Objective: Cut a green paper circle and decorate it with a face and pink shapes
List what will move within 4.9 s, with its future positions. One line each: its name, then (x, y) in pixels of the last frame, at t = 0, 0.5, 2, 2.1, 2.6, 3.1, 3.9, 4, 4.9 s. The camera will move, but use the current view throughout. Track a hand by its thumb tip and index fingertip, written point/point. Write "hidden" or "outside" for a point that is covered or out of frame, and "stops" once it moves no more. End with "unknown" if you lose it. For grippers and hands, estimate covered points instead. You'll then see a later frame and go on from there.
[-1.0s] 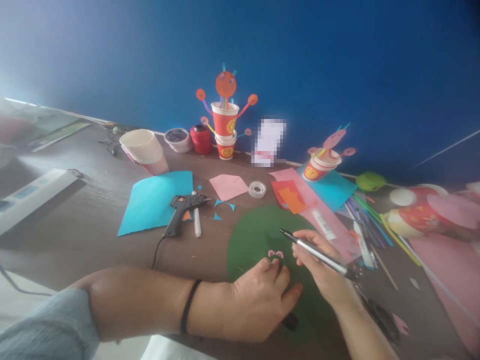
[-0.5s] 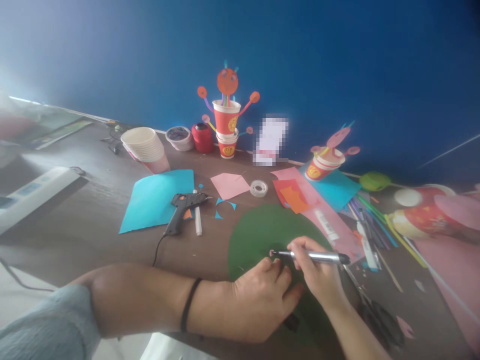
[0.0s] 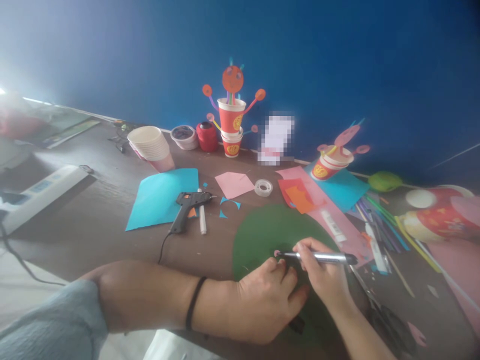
silver and black marker: (319, 257) (320, 259) (329, 257) (333, 258) (329, 255) (369, 251) (419, 269) (442, 279) (432, 328)
large black marker cap: (297, 324) (297, 324) (296, 323) (296, 323) (294, 315) (298, 320) (285, 307) (278, 277) (322, 272)
left hand: (292, 314)/(303, 284) (293, 315)/(303, 285) (292, 315)/(304, 285) (292, 313)/(303, 285) (293, 320)/(305, 282) (297, 321)/(310, 295) (318, 325)/(309, 328) (314, 294)/(300, 290) (367, 299)/(347, 294)
right hand: (300, 244)/(298, 255) (300, 244)/(298, 256) (310, 241)/(306, 255) (311, 242)/(307, 255) (313, 241)/(309, 254) (367, 231)/(344, 241) (431, 251)/(402, 254) (451, 262)/(416, 264) (420, 297)/(393, 303)

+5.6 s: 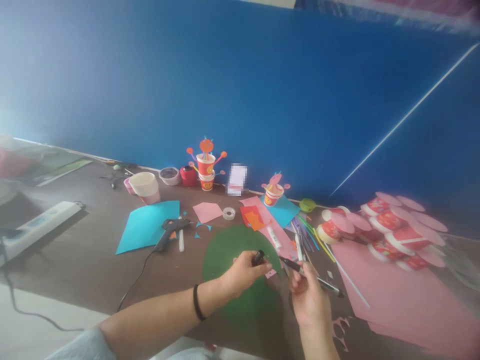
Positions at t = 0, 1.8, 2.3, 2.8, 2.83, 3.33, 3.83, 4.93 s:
silver and black marker: (311, 276) (322, 203) hidden hidden hidden hidden hidden (316, 206)
large black marker cap: (257, 258) (256, 319) (257, 319) (255, 313) (255, 310) (264, 291) (327, 278) hidden
left hand: (272, 265)/(265, 271) (259, 317)/(259, 317) (259, 317)/(260, 316) (254, 315)/(260, 311) (253, 313)/(259, 309) (257, 305)/(259, 289) (251, 256)/(252, 263) (253, 352)/(258, 320)
right hand: (302, 262)/(299, 266) (313, 198)/(315, 199) (307, 199)/(310, 198) unknown

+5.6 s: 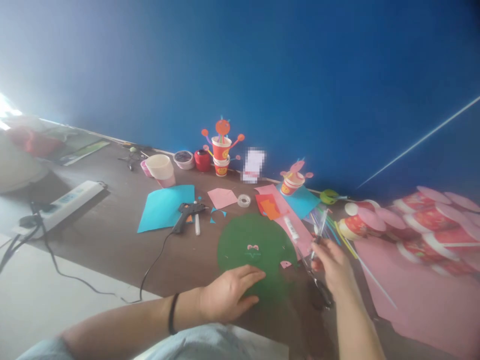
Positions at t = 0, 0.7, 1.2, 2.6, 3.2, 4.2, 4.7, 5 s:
clear pen with black grip: (318, 238) (278, 269) hidden (278, 247) stops
slim pen cap: hidden (252, 285) (253, 311) (258, 287) stops
left hand: (257, 300)/(268, 280) (259, 291)/(252, 297) (246, 323)/(248, 320) (250, 287)/(252, 279) stops
right hand: (313, 243)/(313, 242) (270, 267)/(265, 271) unknown

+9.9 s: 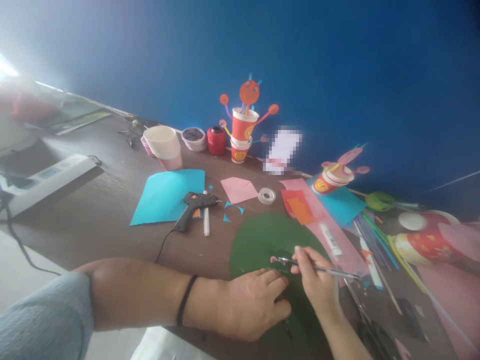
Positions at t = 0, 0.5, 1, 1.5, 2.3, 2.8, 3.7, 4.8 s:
right hand: (297, 250)/(294, 263) (295, 250)/(293, 262) (294, 250)/(292, 261) (293, 251)/(291, 261) (294, 252)/(290, 261) (292, 252)/(289, 261) (290, 254)/(287, 262) (288, 256)/(286, 264)

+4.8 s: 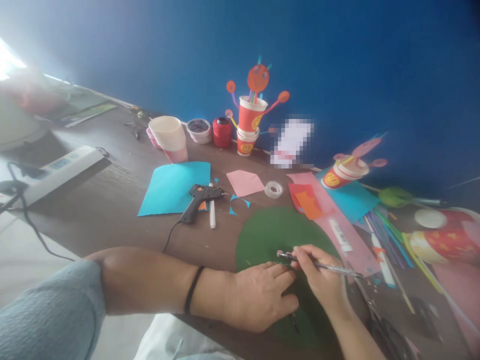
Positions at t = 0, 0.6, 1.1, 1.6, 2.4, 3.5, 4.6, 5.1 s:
clear pen with black grip: (322, 264) (323, 264) (325, 264) (325, 265) (340, 264) (385, 276) (330, 263) (439, 279)
slim pen cap: (295, 322) (294, 322) (294, 323) (295, 322) (293, 315) (287, 256) (297, 268) hidden
left hand: (286, 310)/(287, 301) (286, 311)/(287, 301) (286, 311)/(289, 302) (285, 310)/(288, 301) (281, 307)/(287, 298) (297, 267)/(297, 262) (290, 268)/(286, 266) (287, 252)/(288, 229)
right hand: (295, 249)/(293, 258) (295, 249)/(293, 257) (297, 248)/(294, 258) (296, 248)/(294, 256) (321, 242)/(316, 250) (368, 264)/(344, 259) (328, 268)/(301, 270) (417, 254)/(446, 241)

